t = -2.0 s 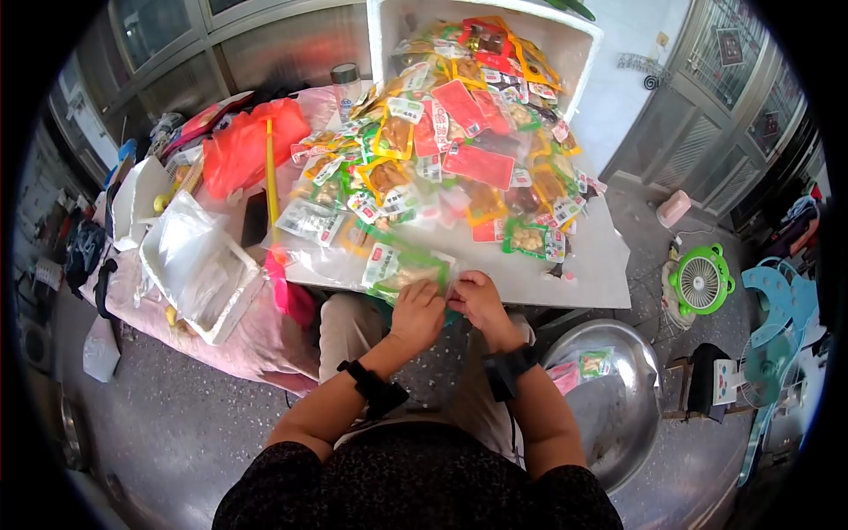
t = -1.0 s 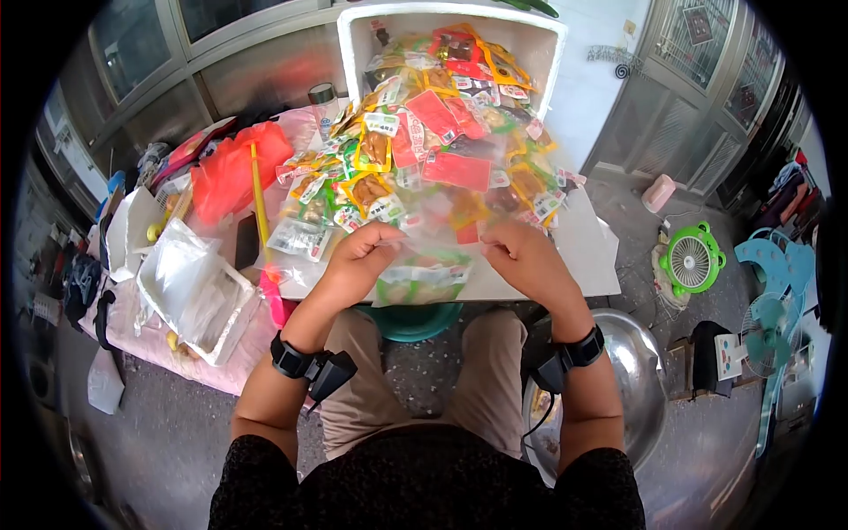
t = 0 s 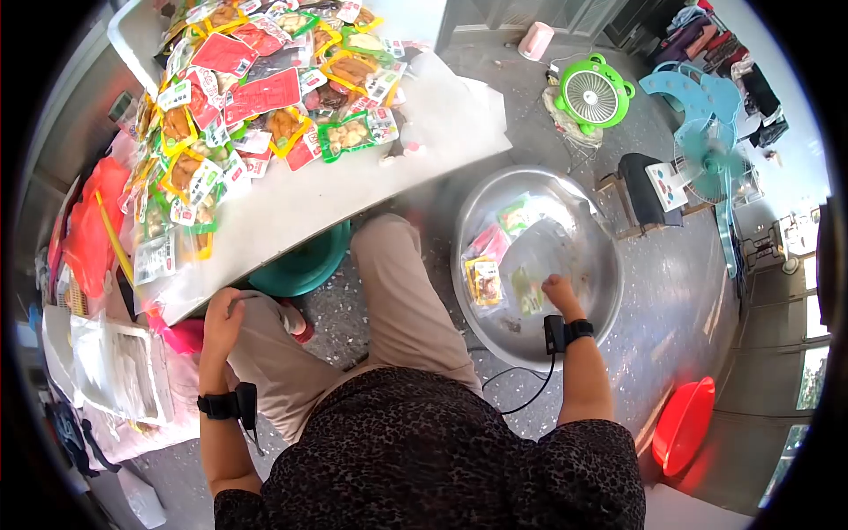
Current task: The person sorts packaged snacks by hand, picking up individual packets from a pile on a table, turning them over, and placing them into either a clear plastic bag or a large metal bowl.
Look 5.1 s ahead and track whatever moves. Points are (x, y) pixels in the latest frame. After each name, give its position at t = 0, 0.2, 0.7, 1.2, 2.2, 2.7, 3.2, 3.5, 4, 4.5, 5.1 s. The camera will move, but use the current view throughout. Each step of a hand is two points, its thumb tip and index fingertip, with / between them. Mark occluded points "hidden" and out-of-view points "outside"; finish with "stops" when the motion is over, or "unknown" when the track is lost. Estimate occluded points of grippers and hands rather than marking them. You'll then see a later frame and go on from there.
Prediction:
clear bag of green snack packets: (529, 290) (538, 314) (495, 321) (495, 321) (495, 321) (495, 321) hidden hidden hidden hidden hidden
clear plastic bag: hidden hidden hidden hidden (100, 358) (105, 316) (194, 259) (186, 255) (188, 262) (189, 265) (211, 243)
yellow snack packet: (188, 174) (188, 174) (188, 174) (188, 174) (188, 174) (188, 174) (188, 174) (188, 174) (188, 174) (216, 186) (300, 212)
left hand: (239, 305)/(237, 294) (234, 318)/(231, 308) (235, 324)/(231, 315) (234, 330)/(228, 319) (102, 379)/(103, 384) (129, 331)/(126, 344) (242, 260)/(239, 269) (223, 256)/(224, 262) (248, 255)/(247, 254) (249, 252)/(246, 253) (269, 235)/(265, 221)
right hand: (543, 285)/(546, 287) (556, 306)/(556, 308) (542, 239)/(540, 240) unknown

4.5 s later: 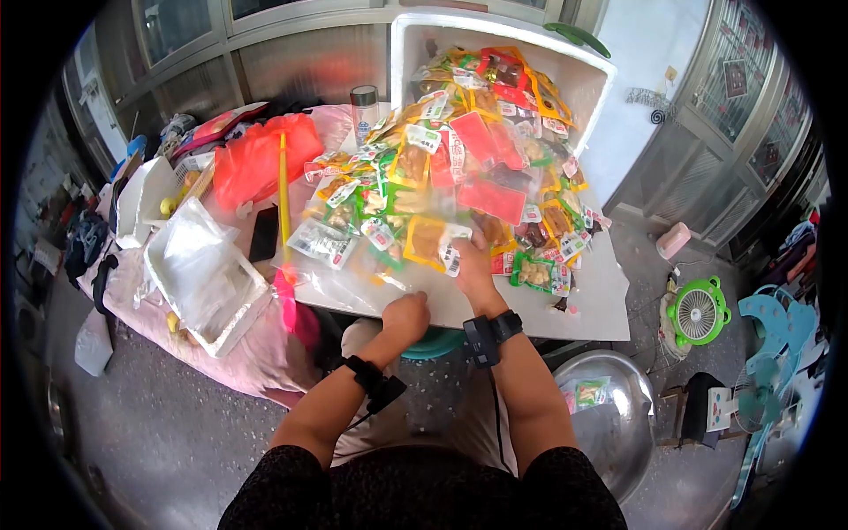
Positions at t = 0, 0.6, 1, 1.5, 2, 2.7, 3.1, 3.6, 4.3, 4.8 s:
clear plastic bag: (371, 281) (408, 283) (422, 285) (419, 279) (415, 278) (414, 280) (423, 281) (426, 286) (417, 292) (416, 291)
yellow snack packet: (436, 245) (487, 311) (456, 298) (432, 282) (431, 281) (429, 283) (431, 282) (433, 284) (431, 283) (427, 281)
yellow snack packet: (498, 235) (498, 235) (498, 235) (498, 235) (498, 242) (493, 302) (510, 314) (487, 323) (416, 300) (406, 298)
left hand: (424, 308)/(419, 307) (452, 310)/(453, 298) (458, 317)/(459, 303) (452, 316)/(453, 300) (452, 320)/(453, 304) (478, 312)/(479, 307) (460, 325)/(451, 312) (455, 317)/(454, 315) (455, 328)/(453, 325) (444, 332)/(441, 327)
right hand: (454, 239)/(455, 228) (507, 304)/(505, 295) (485, 304)/(483, 303) (485, 281)/(482, 278) (504, 250)/(507, 250) (531, 316)/(534, 303) (530, 318)/(531, 309) (498, 315)/(495, 306) (455, 313)/(452, 310) (513, 269)/(514, 268)

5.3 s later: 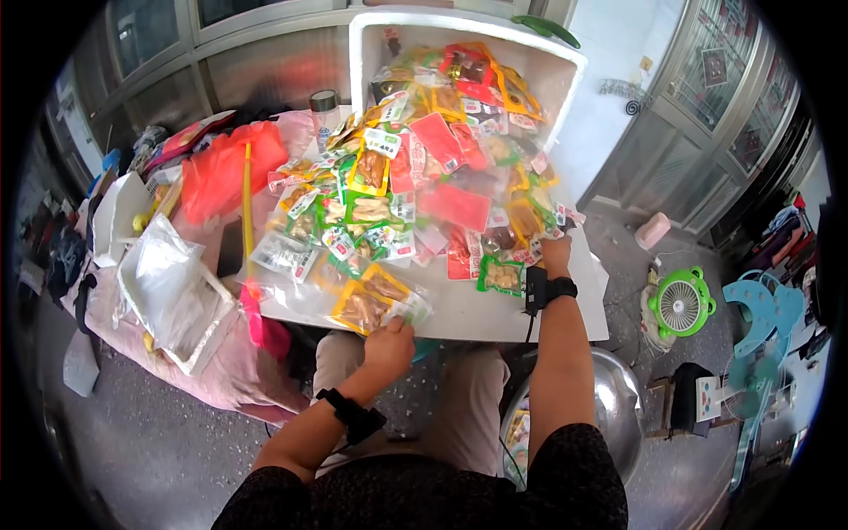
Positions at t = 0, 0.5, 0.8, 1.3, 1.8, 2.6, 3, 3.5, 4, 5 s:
clear plastic bag: (375, 298) (375, 300) (378, 301) (372, 312) (372, 312) (374, 311) (377, 313) (379, 310) (413, 306) (567, 408)
yellow snack packet: (529, 227) (532, 230) (541, 232) (458, 359) (454, 347) (438, 344) (393, 315) (385, 310) hidden hidden
left hand: (407, 340)/(405, 337) (409, 341)/(406, 337) (415, 343)/(408, 333) (455, 365)/(457, 336) (435, 340)/(431, 328) (412, 342)/(410, 339) (411, 347)/(410, 344) (402, 356)/(408, 341) (380, 304)/(388, 288) (369, 360)/(373, 350)
right hand: (543, 238)/(560, 236) (554, 245)/(554, 244) (566, 228)/(563, 227) (489, 334)/(485, 327) (488, 356)/(479, 341) (464, 345)/(458, 336) (426, 329)/(424, 331) (446, 320)/(448, 307) (452, 291)/(452, 286) (590, 417)/(590, 416)

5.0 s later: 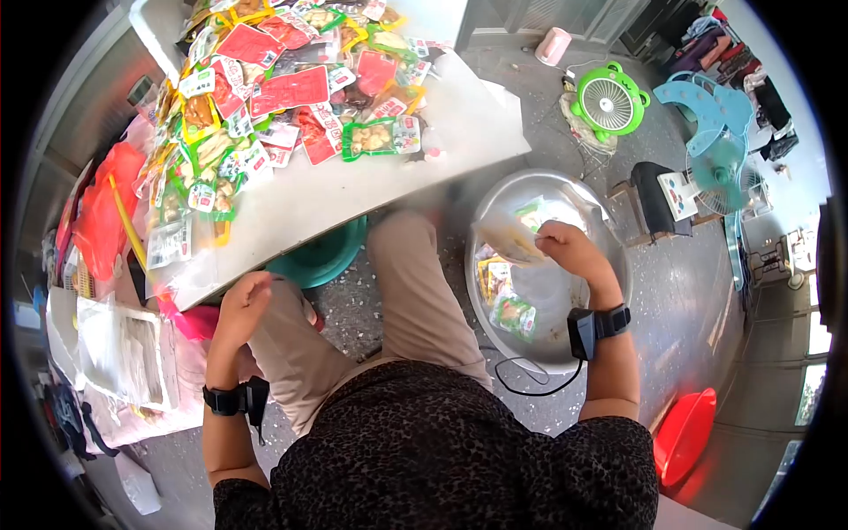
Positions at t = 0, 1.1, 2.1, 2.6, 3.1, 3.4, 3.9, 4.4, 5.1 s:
clear plastic bag: (507, 241) (538, 337) stops
clear plastic bag: hidden hidden (92, 351) (85, 307) (202, 259) (200, 243) (210, 245) stops
green snack packet: (380, 136) (380, 136) (380, 136) (380, 136) (380, 136) (380, 136) (373, 137) (350, 159) (322, 198)
left hand: (267, 292)/(268, 279) (200, 328)/(191, 317) (118, 364)/(120, 367) (119, 317)/(120, 327) (274, 248)/(273, 250) (260, 234)/(259, 233) (289, 249)/(285, 232) (290, 246)/(287, 233) (288, 238)/(285, 226)
right hand: (541, 242)/(541, 242) (536, 277)/(535, 277) (398, 267)/(391, 255) (379, 245)/(372, 234) (268, 236)/(268, 239) (282, 221)/(284, 219) (399, 137)/(409, 117) (359, 177)/(356, 149) (352, 228)/(335, 194)

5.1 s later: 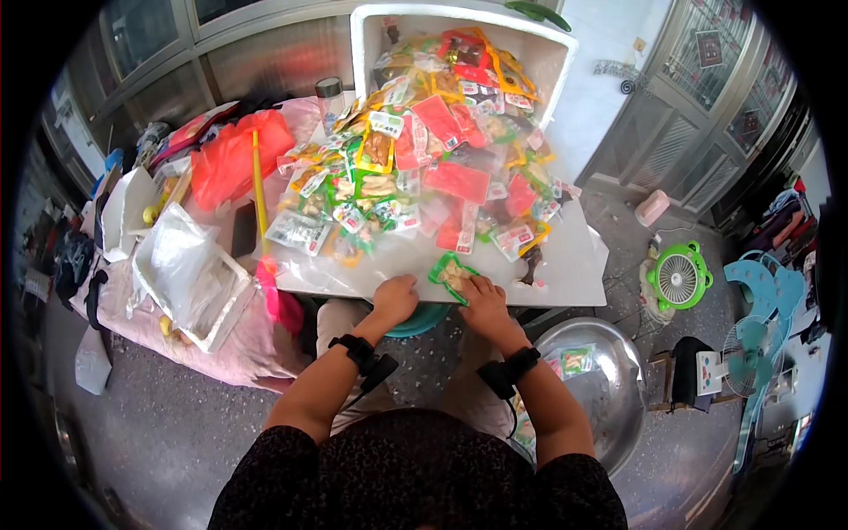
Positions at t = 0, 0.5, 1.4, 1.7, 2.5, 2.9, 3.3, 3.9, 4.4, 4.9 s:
clear plastic bag: (364, 269) (377, 268) (397, 265) (405, 265) (407, 266) (408, 259) stops
green snack packet: (457, 280) (452, 286) (447, 283) (414, 271) (407, 254) stops
green snack packet: (358, 221) (358, 221) (358, 221) (358, 221) (358, 221) (360, 214) (386, 229) (453, 291) (496, 296) (479, 301)
left hand: (412, 292)/(412, 281) (422, 282)/(420, 275) (431, 286)/(434, 276) (435, 292)/(439, 280) (395, 243)/(391, 228) (364, 215)/(360, 207) (368, 213)/(368, 216) (452, 301)/(454, 304) (441, 310)/(432, 301) (437, 292)/(435, 292)
right hand: (463, 310)/(465, 280) (466, 307)/(456, 293) (460, 284)/(457, 275) (439, 285)/(434, 277) (452, 278)/(451, 274) (455, 281)/(455, 276) (466, 276)/(466, 271) (451, 323)/(459, 298) (512, 305)/(511, 293) (496, 307)/(493, 297)

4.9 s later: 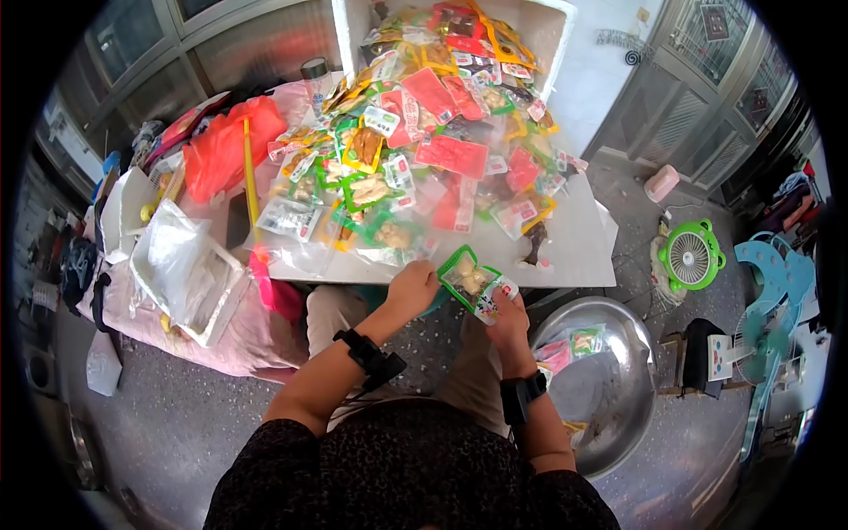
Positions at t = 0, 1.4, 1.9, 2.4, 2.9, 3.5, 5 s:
clear plastic bag: (398, 241) (395, 255) (435, 293) (586, 365) (602, 418) (602, 416) hidden
green snack packet: (478, 284) (393, 261) hidden hidden hidden hidden hidden
left hand: (433, 276)/(430, 275) (416, 302)/(428, 286) (410, 272)/(419, 260) (357, 307)/(360, 300) (339, 311)/(342, 302) (330, 310)/(335, 300) (181, 276)/(178, 280)
right hand: (496, 290)/(494, 279) (455, 286)/(458, 267) (466, 273)/(469, 268) (600, 379)/(601, 379) (620, 425)/(619, 427) (604, 434)/(604, 431) (477, 329)/(478, 320)

